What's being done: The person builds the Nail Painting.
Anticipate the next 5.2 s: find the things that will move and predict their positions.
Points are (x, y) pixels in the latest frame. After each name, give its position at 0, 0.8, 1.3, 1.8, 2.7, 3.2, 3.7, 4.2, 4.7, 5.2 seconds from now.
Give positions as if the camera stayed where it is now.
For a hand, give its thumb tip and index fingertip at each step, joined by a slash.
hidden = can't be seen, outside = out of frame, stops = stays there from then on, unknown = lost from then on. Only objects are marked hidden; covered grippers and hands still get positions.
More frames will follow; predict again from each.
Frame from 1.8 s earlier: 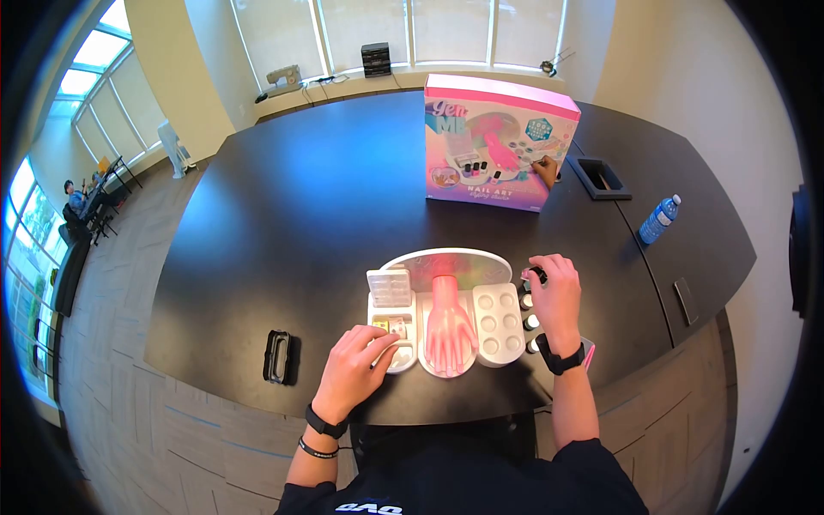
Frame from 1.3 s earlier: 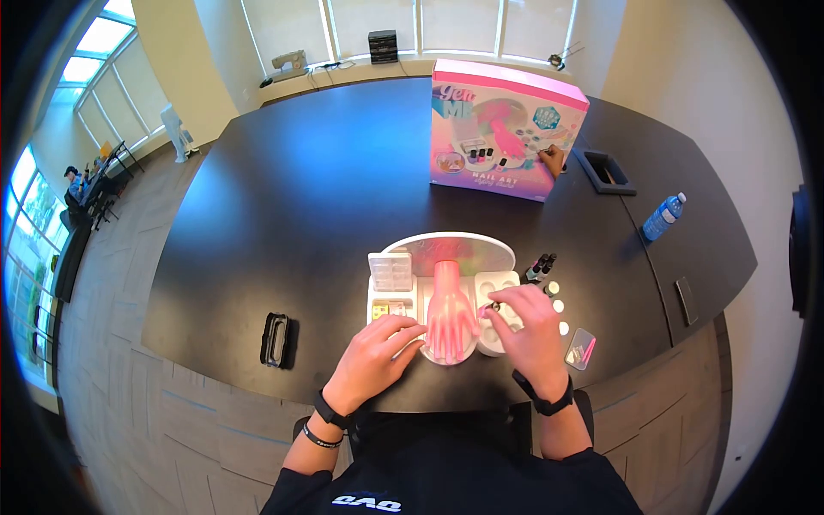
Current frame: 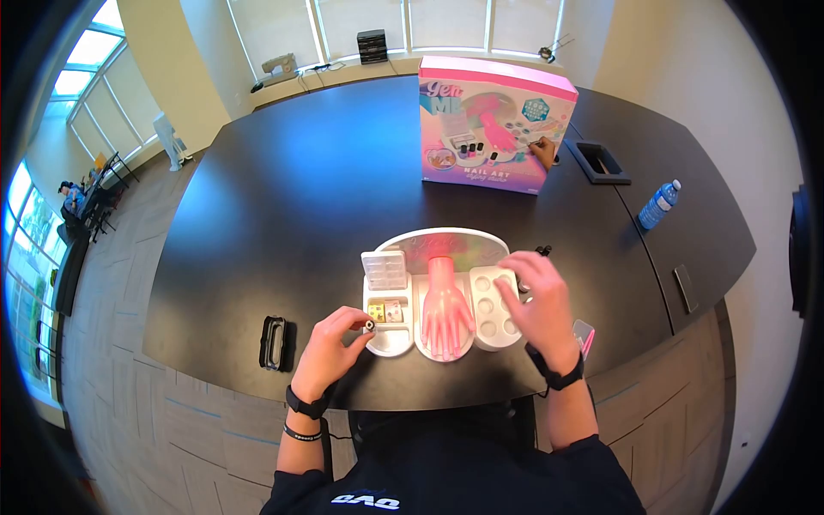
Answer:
magenta nail polish bottle: (540, 255) (540, 255) (538, 255) (538, 256) (496, 273) (433, 324) (407, 333) (384, 337) (380, 331) (381, 331)
left hand: (371, 331)/(369, 317) (371, 336)/(368, 326) (371, 336)/(367, 322) (373, 335)/(370, 322) (388, 331)/(385, 306) (430, 344)/(430, 307) (413, 341)/(417, 314) (389, 340)/(392, 328) (386, 336)/(386, 324) (385, 337)/(386, 323)
right hand: (498, 283)/(502, 267) (539, 240)/(540, 231) (539, 245)/(540, 241) (538, 245)/(541, 244) (508, 263)/(514, 260) (436, 323)/(445, 315) (431, 330)/(433, 317) (483, 311)/(487, 303) (517, 299)/(521, 292) (555, 266)/(557, 258)

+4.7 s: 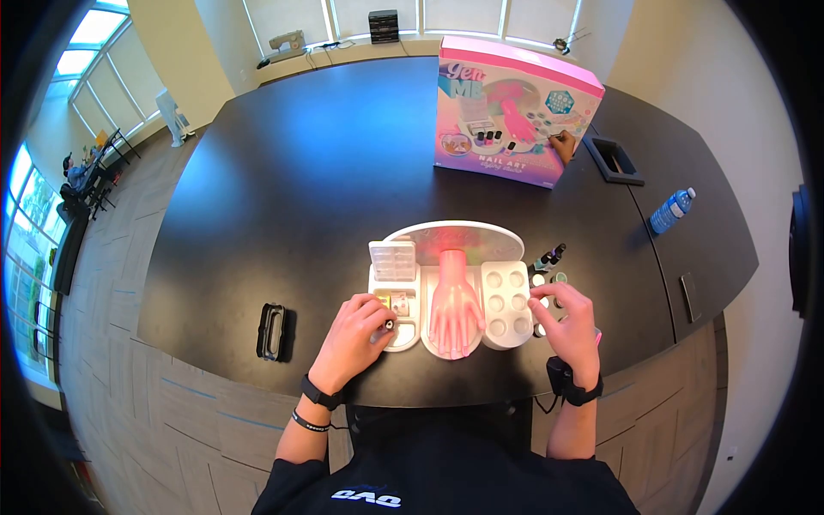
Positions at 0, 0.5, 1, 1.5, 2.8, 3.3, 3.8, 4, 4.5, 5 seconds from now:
lilac nail polish bottle: (559, 251) (559, 251) (559, 251) (559, 257) (452, 336) (417, 340) (401, 332) stops
left hand: (391, 331)/(392, 318) (390, 331)/(392, 317) (390, 339)/(393, 311) (389, 341)/(394, 312) (441, 355)/(444, 321) (428, 345)/(428, 324) (406, 332)/(409, 321) (404, 331)/(408, 319) stops
right hand: (531, 300)/(535, 293) (570, 267)/(572, 258) (567, 254)/(560, 239) (570, 253)/(566, 245) (459, 338)/(460, 318) (450, 342)/(450, 322) (514, 297)/(521, 281) (528, 292)/(535, 276) (546, 279)/(551, 267) (553, 270)/(558, 257)

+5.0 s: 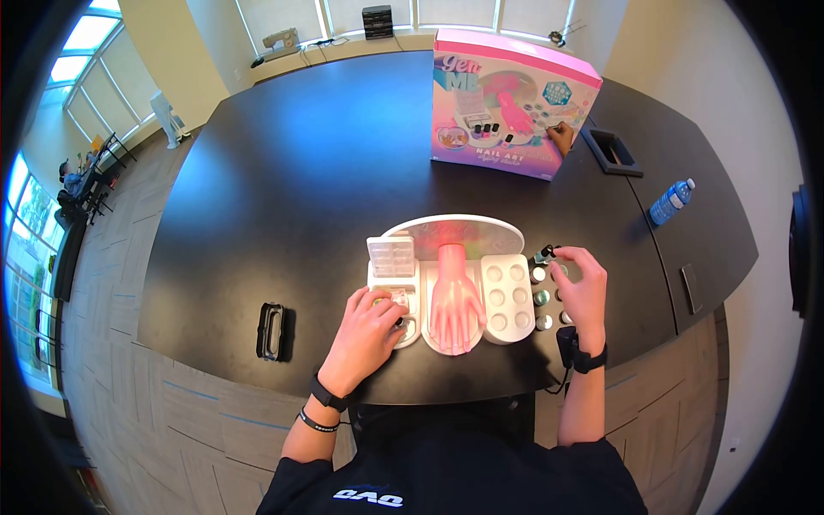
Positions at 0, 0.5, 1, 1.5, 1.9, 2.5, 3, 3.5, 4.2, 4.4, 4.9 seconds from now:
green nail polish bottle: (539, 256) (539, 256) (539, 256) (545, 254) (548, 252) (510, 279) (455, 326) (442, 328) (418, 331) (417, 331) (402, 331)
white nail polish bottle: (550, 252) (550, 252) (550, 252) (555, 254) (555, 253) (518, 283) (472, 328) (465, 330) (479, 323) stops
left hand: (400, 328)/(404, 312) (393, 328)/(398, 306) (389, 331)/(394, 302) (385, 327)/(388, 299) (386, 326)/(385, 299) (428, 330)/(430, 302) (454, 332)/(457, 300) (445, 336)/(446, 307) (423, 337)/(420, 314) (422, 337)/(419, 314) (408, 337)/(411, 311)
right hand: (553, 263)/(558, 250) (561, 253)/(562, 237) (549, 253)/(550, 241) (551, 253)/(553, 242) (554, 252)/(556, 240) (529, 282)/(531, 264) (476, 324)/(472, 306) (473, 322)/(470, 300) (488, 316)/(486, 297) stops

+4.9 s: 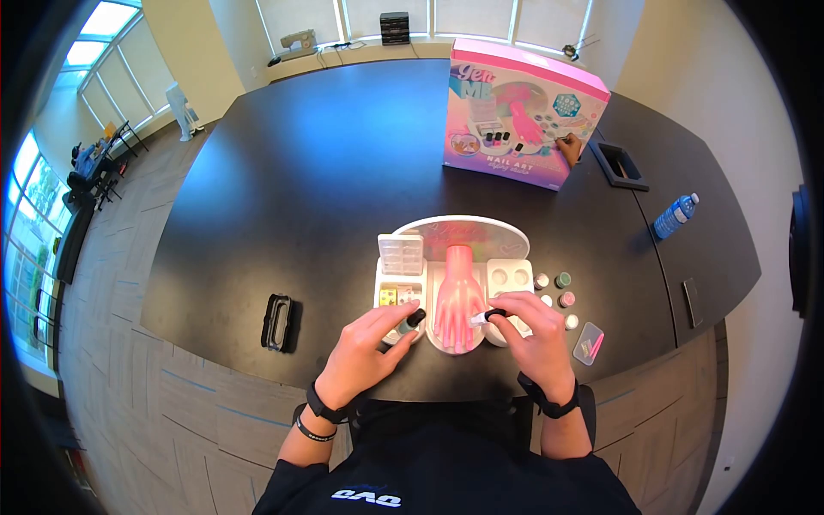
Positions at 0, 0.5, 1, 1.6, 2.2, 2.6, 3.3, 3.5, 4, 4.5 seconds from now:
green nail polish bottle: (409, 322) (383, 335) (383, 339) (385, 334) (385, 331) (386, 330) stops
white nail polish bottle: (487, 317) (475, 320) (459, 327) (439, 332) (422, 334) (409, 333) (398, 332) stops
left hand: (414, 332)/(418, 306) (385, 341)/(391, 322) (385, 343)/(390, 329) (387, 338)/(389, 323) (386, 336)/(387, 324) (386, 335)/(385, 323) (385, 334)/(386, 324) (385, 334)/(386, 324) (387, 334)/(383, 322) (390, 324)/(386, 312)
right hand: (492, 316)/(493, 298) (482, 320)/(482, 305) (468, 329)/(469, 320) (451, 339)/(452, 327) (432, 338)/(432, 329) (417, 344)/(416, 335) (402, 342)/(403, 331) (403, 341)/(401, 329) (419, 335)/(419, 326) (519, 281)/(523, 272)

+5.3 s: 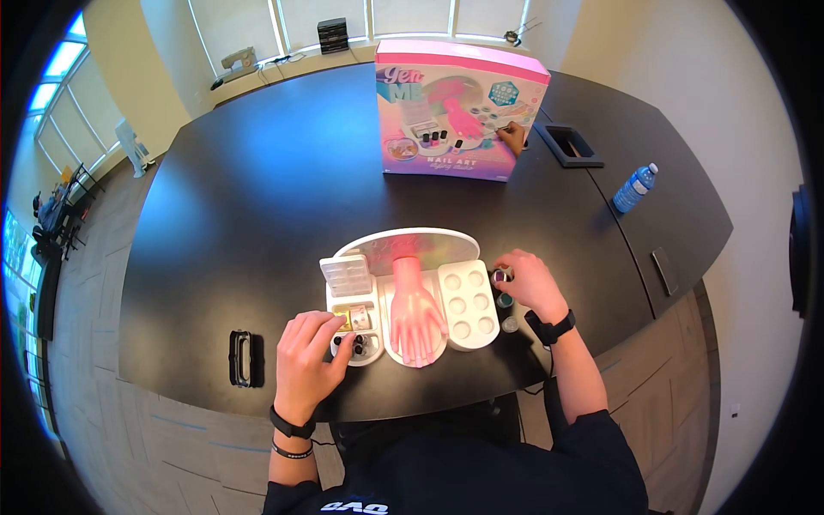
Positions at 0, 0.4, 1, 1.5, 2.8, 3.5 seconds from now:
purple glitter pot: (500, 277) (504, 271) (480, 272) (455, 280) stops
right hand: (498, 279)/(497, 264) (501, 273)/(500, 263) (478, 275)/(482, 267) (452, 284)/(454, 273) (467, 284)/(471, 266) (526, 272)/(528, 259)

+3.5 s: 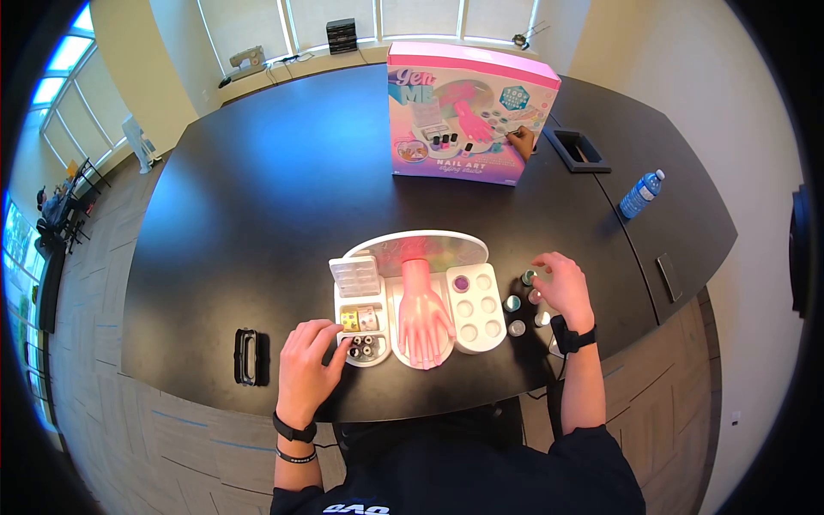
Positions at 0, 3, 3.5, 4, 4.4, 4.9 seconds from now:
green glitter pot: (529, 277) (484, 279) stops
teal glitter pot: (512, 303) (512, 303) (513, 303) (514, 299) (501, 298) (471, 305)
left hand: (347, 338)/(338, 328) (347, 342)/(340, 330) (348, 342)/(341, 331) (352, 344)/(344, 330) (365, 347)/(356, 328) (367, 351)/(362, 329)
right hand: (533, 276)/(536, 263) (510, 296)/(513, 279) (511, 308)/(510, 290) (513, 303)/(513, 286) (497, 303)/(500, 279) (466, 311)/(466, 286)

